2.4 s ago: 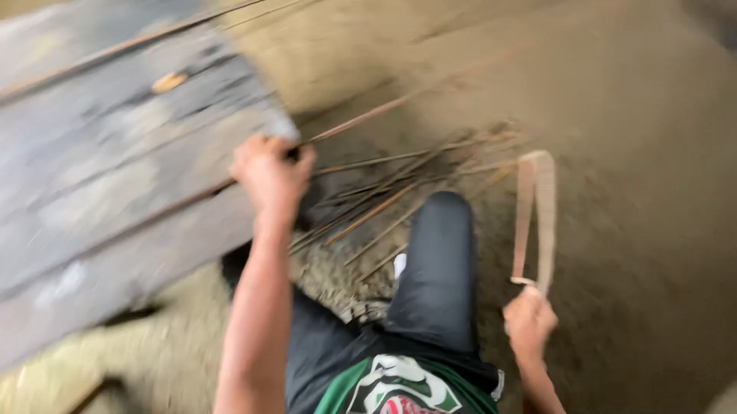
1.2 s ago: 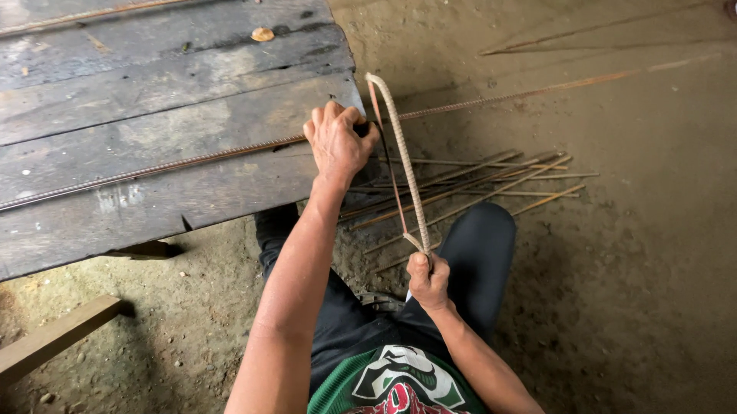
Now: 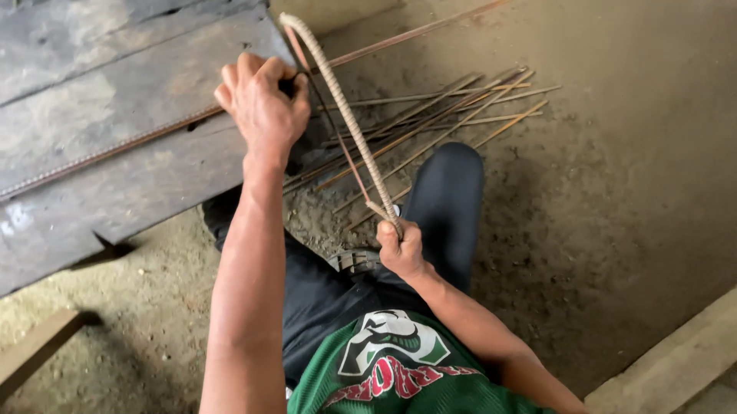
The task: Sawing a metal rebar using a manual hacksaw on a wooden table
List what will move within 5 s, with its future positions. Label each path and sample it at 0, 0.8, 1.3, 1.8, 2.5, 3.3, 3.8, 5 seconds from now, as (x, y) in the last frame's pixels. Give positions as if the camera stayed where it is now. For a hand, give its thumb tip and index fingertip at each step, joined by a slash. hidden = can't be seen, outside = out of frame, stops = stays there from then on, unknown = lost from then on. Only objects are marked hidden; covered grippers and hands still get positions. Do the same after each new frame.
hacksaw with bent rebar frame: (348, 121) (343, 125) (330, 76) (309, 14) (302, 4) outside (339, 94) (386, 143)
right hand: (382, 226)/(397, 245) (379, 224)/(384, 247) (356, 174)/(362, 203) (338, 128)/(334, 155) (329, 120)/(327, 146) (324, 90)/(323, 119) (363, 196)/(359, 186) (404, 230)/(410, 251)

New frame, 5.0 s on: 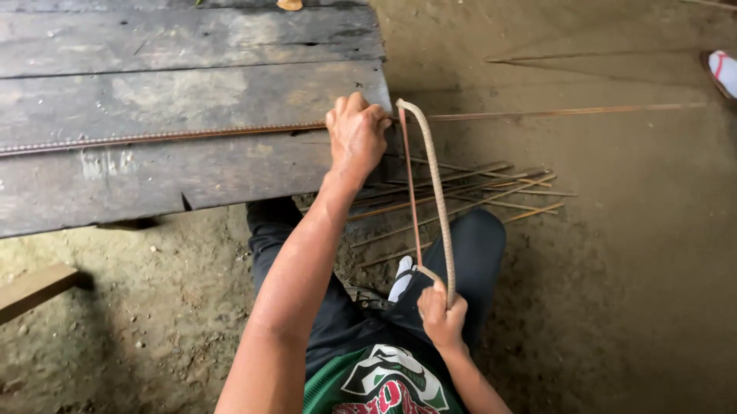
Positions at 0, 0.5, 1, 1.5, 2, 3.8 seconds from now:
hacksaw with bent rebar frame: (438, 198) (435, 109) (434, 79) (441, 138) (449, 194) (425, 101)
right hand: (433, 280)/(434, 301) (430, 194)/(417, 221) (421, 136)/(417, 169) (443, 230)/(423, 218) (441, 276)/(438, 297) (426, 190)/(420, 203)

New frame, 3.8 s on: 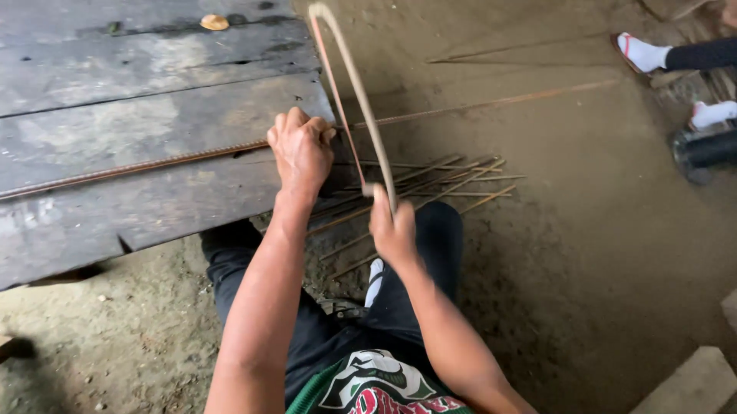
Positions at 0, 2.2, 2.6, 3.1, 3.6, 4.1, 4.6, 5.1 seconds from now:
hacksaw with bent rebar frame: (365, 109) (416, 144) (372, 107) (367, 67) (394, 165) (403, 199) (375, 105) (365, 70)
right hand: (380, 196)/(376, 209) (407, 233)/(424, 243) (391, 195)/(382, 227) (374, 157)/(366, 196) (396, 243)/(391, 252) (407, 271)/(399, 306) (386, 192)/(377, 232) (378, 165)/(370, 206)

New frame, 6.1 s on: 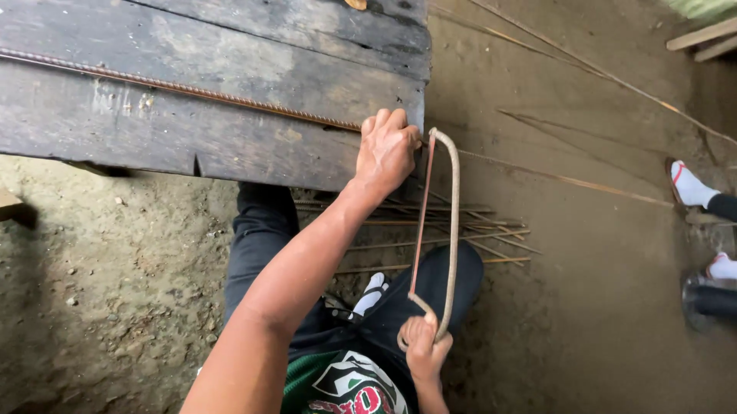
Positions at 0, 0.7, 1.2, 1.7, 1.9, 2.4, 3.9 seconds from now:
hacksaw with bent rebar frame: (454, 232) (456, 229) (457, 174) (478, 105) (457, 196) (478, 107) (457, 190)
right hand: (429, 307)/(424, 334) (437, 298)/(417, 335) (436, 252)/(414, 288) (458, 177)/(443, 203) (439, 273)/(416, 311) (457, 171)/(444, 194) (435, 268)/(417, 284)

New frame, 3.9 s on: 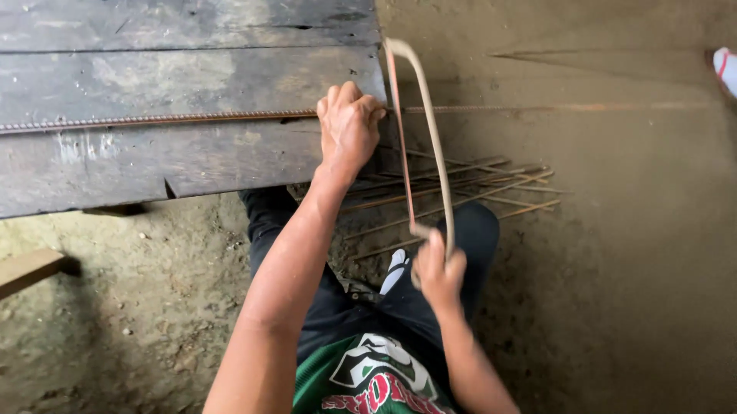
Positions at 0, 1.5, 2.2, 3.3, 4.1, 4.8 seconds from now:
hacksaw with bent rebar frame: (435, 149) (437, 149) (441, 179) (431, 73) (437, 154) (443, 182)
right hand: (429, 235)/(417, 254) (436, 227)/(420, 268) (435, 258)/(433, 291) (428, 153)/(420, 189) (432, 236)/(419, 272) (431, 260)/(432, 291)

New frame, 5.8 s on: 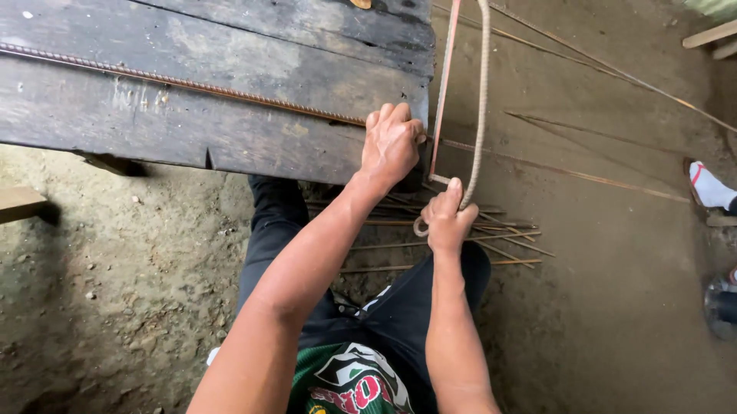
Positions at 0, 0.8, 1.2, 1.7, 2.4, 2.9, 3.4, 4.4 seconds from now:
hacksaw with bent rebar frame: (481, 101) (468, 122) (468, 150) (469, 114) (466, 105) (462, 121) (459, 140) (458, 158)
left hand: (423, 142)/(415, 141) (424, 141)/(414, 141) (425, 140)/(416, 141) (423, 142)/(415, 139) (432, 109)/(410, 105) (384, 72)/(367, 67) (382, 75)/(369, 67) (374, 74)/(364, 60)
right hand: (457, 186)/(434, 223) (442, 209)/(419, 241) (442, 222)/(419, 253) (442, 186)/(426, 201) (443, 186)/(436, 194) (444, 211)/(428, 207) (446, 241)/(438, 244) (443, 254)/(422, 230)

